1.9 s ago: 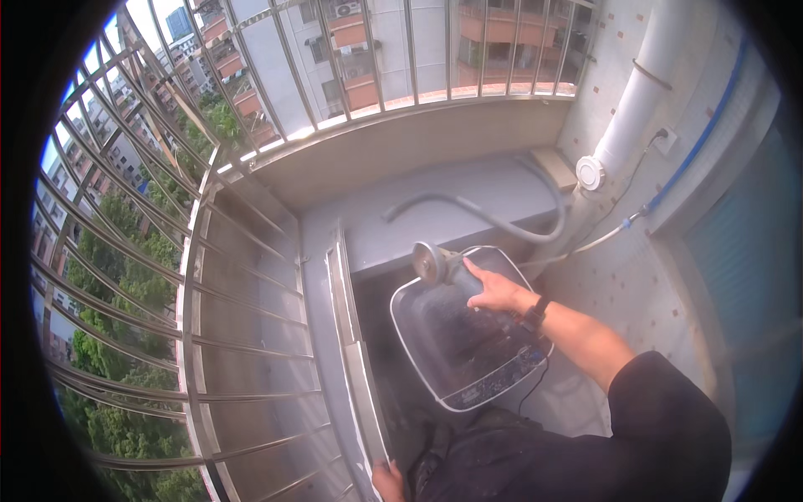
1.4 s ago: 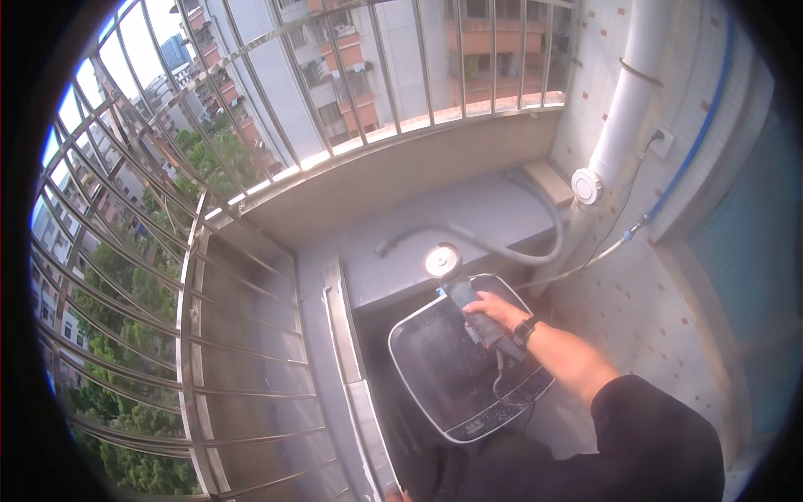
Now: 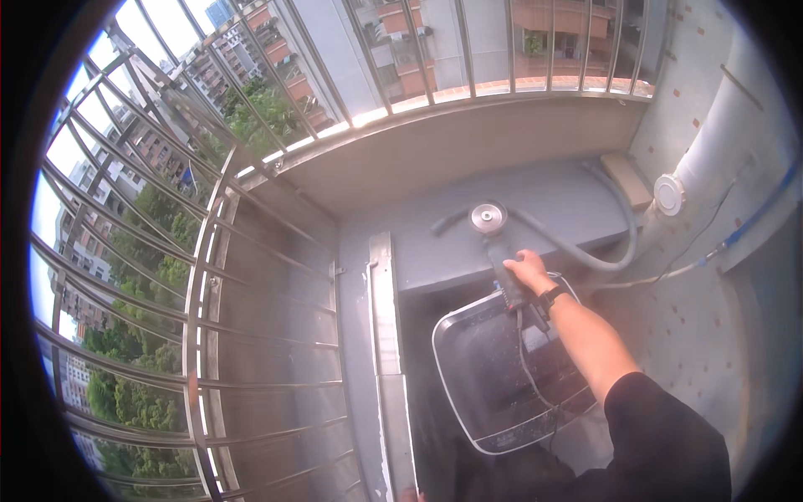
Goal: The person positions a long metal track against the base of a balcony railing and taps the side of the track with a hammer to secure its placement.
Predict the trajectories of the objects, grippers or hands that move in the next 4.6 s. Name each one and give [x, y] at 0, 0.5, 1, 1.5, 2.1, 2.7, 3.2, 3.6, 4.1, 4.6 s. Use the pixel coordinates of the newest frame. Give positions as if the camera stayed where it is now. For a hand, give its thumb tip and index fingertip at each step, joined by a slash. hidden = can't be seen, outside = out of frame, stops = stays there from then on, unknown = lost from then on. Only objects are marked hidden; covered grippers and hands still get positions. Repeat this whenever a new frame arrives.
angle grinder: [501, 257] [487, 269] stops
long metal track: [397, 433] [416, 433] [413, 481] [397, 479] [383, 501] outside outside outside outside [423, 500]
left hand: [420, 496]/[414, 488] [429, 490]/[422, 489] [410, 488]/[407, 482] [404, 498]/[400, 499] outside outside outside outside outside outside
right hand: [505, 263]/[519, 254] [419, 388]/[426, 384] [407, 290]/[405, 299] [400, 433]/[402, 432] [378, 482]/[391, 471] [396, 453]/[395, 451] [414, 374]/[401, 369] [418, 349]/[403, 340] [412, 434]/[408, 429] [391, 416]/[397, 402]

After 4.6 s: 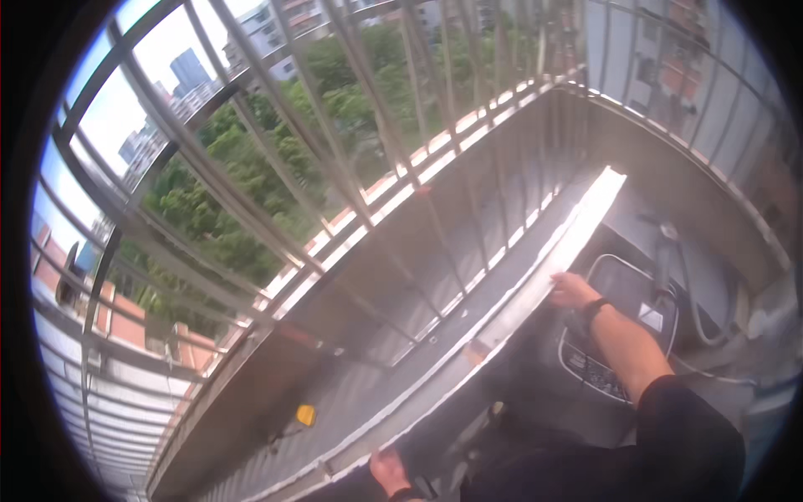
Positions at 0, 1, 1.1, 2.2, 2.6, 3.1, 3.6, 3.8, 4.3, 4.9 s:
long metal track: [445, 376] [421, 393] [415, 396] [382, 433] [382, 433] [382, 433] [376, 430] [350, 435] [308, 401] [306, 408]
hammer with wooden handle: [281, 437] [281, 437] [281, 437] [281, 437] [275, 426] outside outside outside [176, 486] [161, 466]
left hand: [370, 448]/[374, 444] [421, 425]/[414, 428] [417, 430]/[411, 432] outside outside outside outside outside [171, 500]/[170, 496] [158, 481]/[158, 478]
right hand: [551, 275]/[551, 278] [454, 403]/[448, 388] [446, 411]/[439, 395] [310, 405]/[305, 399] [270, 428]/[270, 419] outside/[226, 501] [254, 494]/[245, 478] [228, 494]/[215, 477] [196, 464]/[182, 446] [196, 465]/[181, 446]

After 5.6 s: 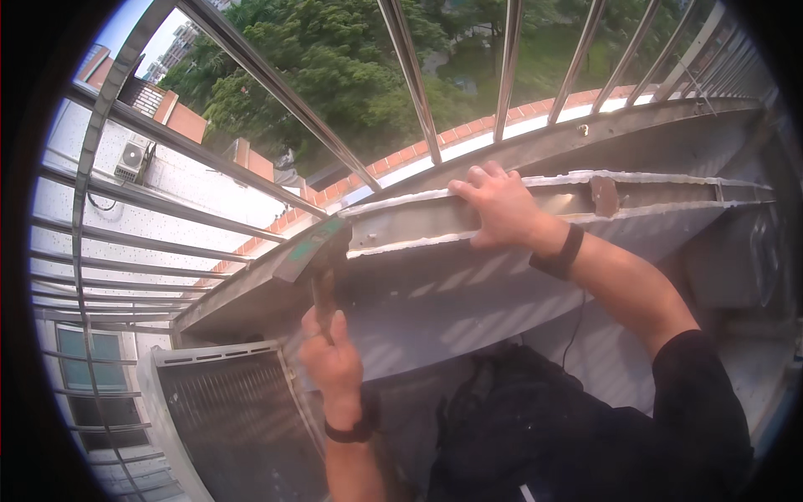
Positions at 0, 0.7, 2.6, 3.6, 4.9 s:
long metal track: [640, 195] [650, 187] [590, 122] [646, 190] [650, 195]
hammer with wooden handle: [321, 280] [339, 258] hidden [324, 274] [351, 271]
left hand: [337, 313]/[326, 303] [340, 298]/[332, 290] [346, 305]/[332, 293] [327, 315]/[324, 304] [350, 307]/[347, 302]
right hand: [479, 232]/[456, 188] [483, 215]/[439, 173] [470, 262]/[435, 233] [477, 233]/[436, 179] [474, 228]/[415, 189]

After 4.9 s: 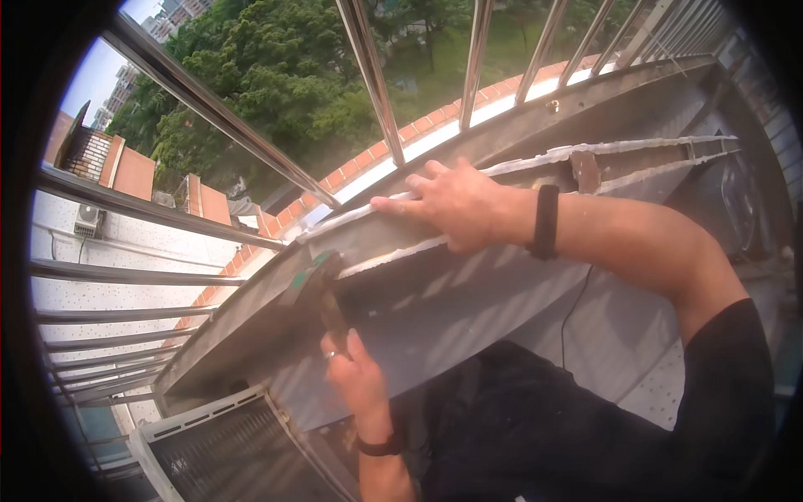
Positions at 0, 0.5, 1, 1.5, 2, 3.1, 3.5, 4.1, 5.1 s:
long metal track: [621, 164] [618, 165] [621, 168] [626, 169] [627, 169] [638, 176] [653, 171] [613, 269] [599, 288]
hammer with wooden handle: [325, 301] [316, 294] [318, 302] [305, 291] [307, 291] [300, 269] [329, 341] [365, 408] [430, 404]
left hand: [333, 344]/[329, 339] [324, 334]/[328, 335] [328, 333]/[320, 330] [322, 328]/[312, 323] [321, 331]/[312, 326] [298, 310]/[289, 304] [315, 337]/[297, 297] [372, 436]/[367, 434] [442, 421]/[436, 419]
right hand: [453, 232]/[381, 198] [450, 234]/[378, 200] [449, 235]/[379, 201] [453, 232]/[381, 199] [459, 239]/[388, 203] [444, 233]/[388, 189] [427, 249]/[402, 204] [484, 354]/[459, 331] [487, 358]/[462, 328]

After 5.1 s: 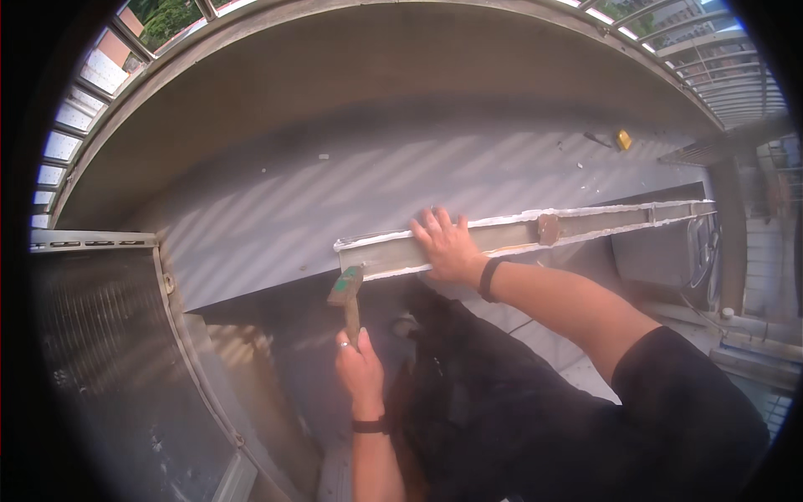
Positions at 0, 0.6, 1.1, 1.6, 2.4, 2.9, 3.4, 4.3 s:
hammer with wooden handle: [350, 305] [355, 301] [346, 304] [310, 322] [324, 294] [348, 288] [368, 301] [323, 311]
left hand: [362, 331]/[352, 329] [356, 322]/[346, 318] [354, 328]/[343, 324] [324, 344]/[324, 349] [337, 323]/[331, 322] [353, 315]/[340, 311] [366, 315]/[351, 310] [340, 324]/[327, 320]

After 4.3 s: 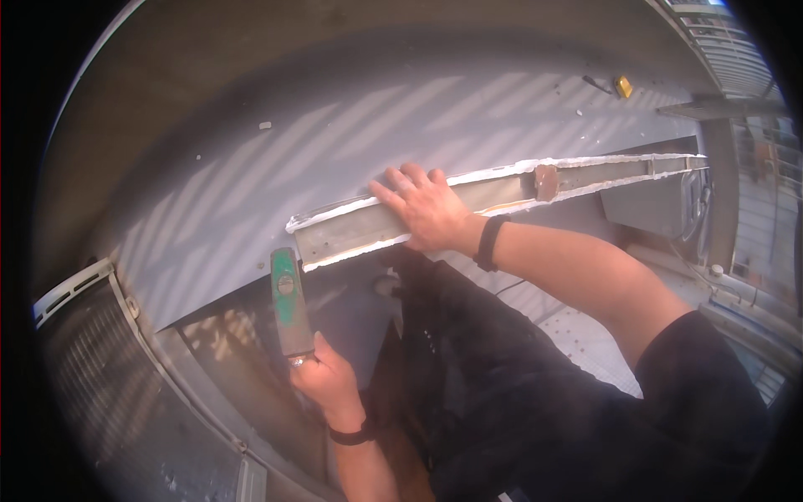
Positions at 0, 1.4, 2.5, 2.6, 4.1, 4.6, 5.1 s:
long metal track: [583, 176] [526, 136] [532, 138] [532, 143] [517, 137] [524, 138] [530, 137]
hammer with wooden handle: [294, 314] [275, 283] [236, 264] [234, 291] [283, 234] [255, 241] [240, 261]
left hand: [315, 326]/[299, 323] [297, 313]/[295, 317] [272, 278]/[266, 280] [271, 286]/[266, 285] [299, 264]/[287, 271] [282, 261]/[271, 267] [272, 274]/[266, 278]
right hand: [409, 239]/[377, 183] [385, 186]/[364, 132] [371, 199]/[345, 141] [372, 199]/[346, 141] [373, 193]/[343, 138] [370, 188]/[343, 134] [372, 195]/[346, 139]

